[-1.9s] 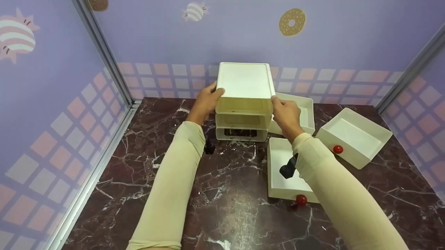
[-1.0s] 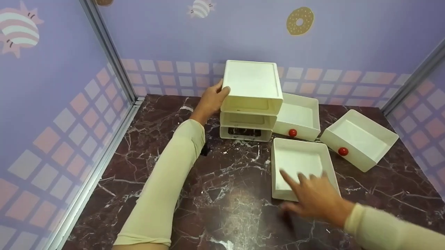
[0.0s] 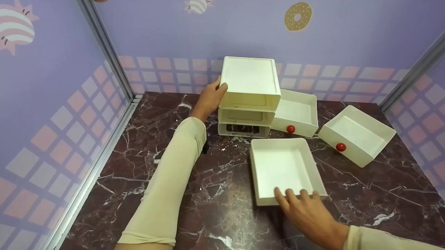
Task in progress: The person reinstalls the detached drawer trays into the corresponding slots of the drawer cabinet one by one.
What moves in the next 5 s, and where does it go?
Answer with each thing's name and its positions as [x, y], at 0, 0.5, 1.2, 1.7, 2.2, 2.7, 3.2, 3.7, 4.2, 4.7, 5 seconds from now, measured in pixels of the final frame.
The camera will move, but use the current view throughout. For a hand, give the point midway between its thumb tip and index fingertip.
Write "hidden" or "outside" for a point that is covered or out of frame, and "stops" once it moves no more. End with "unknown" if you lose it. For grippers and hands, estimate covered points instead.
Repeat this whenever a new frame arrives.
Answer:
white drawer tray with red knob: [286, 171] [259, 166] [247, 165] [245, 164] [245, 160] [245, 152] [245, 148] [245, 148] [245, 142] [244, 139] [244, 137]
right hand: [286, 196] [256, 190] [238, 186] [236, 186] [235, 181] [233, 168] [233, 167] [233, 182] [235, 170] [235, 160] [236, 154]

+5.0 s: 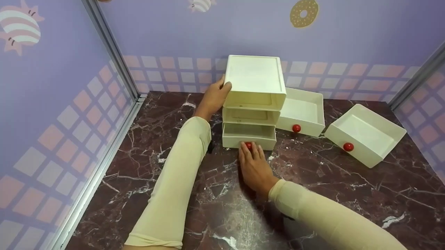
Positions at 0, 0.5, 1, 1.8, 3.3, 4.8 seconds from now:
white drawer tray with red knob: [301, 112] [301, 112] [301, 112] [301, 112] [302, 116] [312, 134]
right hand: [240, 154] [242, 145] [241, 139] [265, 145] [294, 127] [306, 153]

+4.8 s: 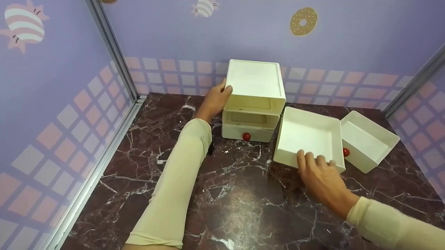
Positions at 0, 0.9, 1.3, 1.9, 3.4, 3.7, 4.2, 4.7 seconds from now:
white drawer tray with red knob: [310, 138] [275, 159] [251, 157] [249, 148] [250, 138] [250, 136] [251, 126] [250, 120]
right hand: [304, 157] [269, 182] [246, 180] [237, 172] [231, 179] [232, 172] [236, 149] [237, 136]

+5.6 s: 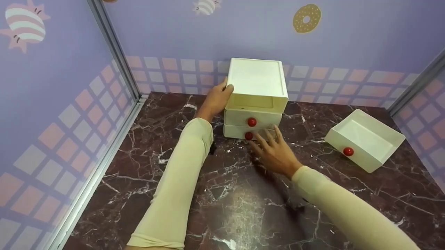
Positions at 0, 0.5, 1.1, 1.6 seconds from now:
right hand: [253, 147] [323, 131] [343, 135] [338, 135]

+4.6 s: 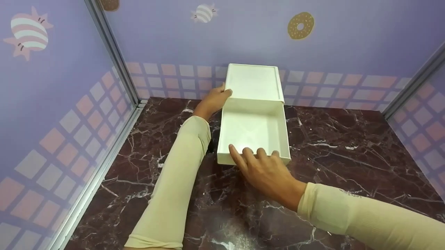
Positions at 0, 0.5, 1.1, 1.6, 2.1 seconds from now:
white drawer tray with red knob: [253, 132] [254, 126] [254, 126] [254, 120] [254, 109]
right hand: [239, 151] [239, 138] [236, 170] [237, 154] [240, 124]

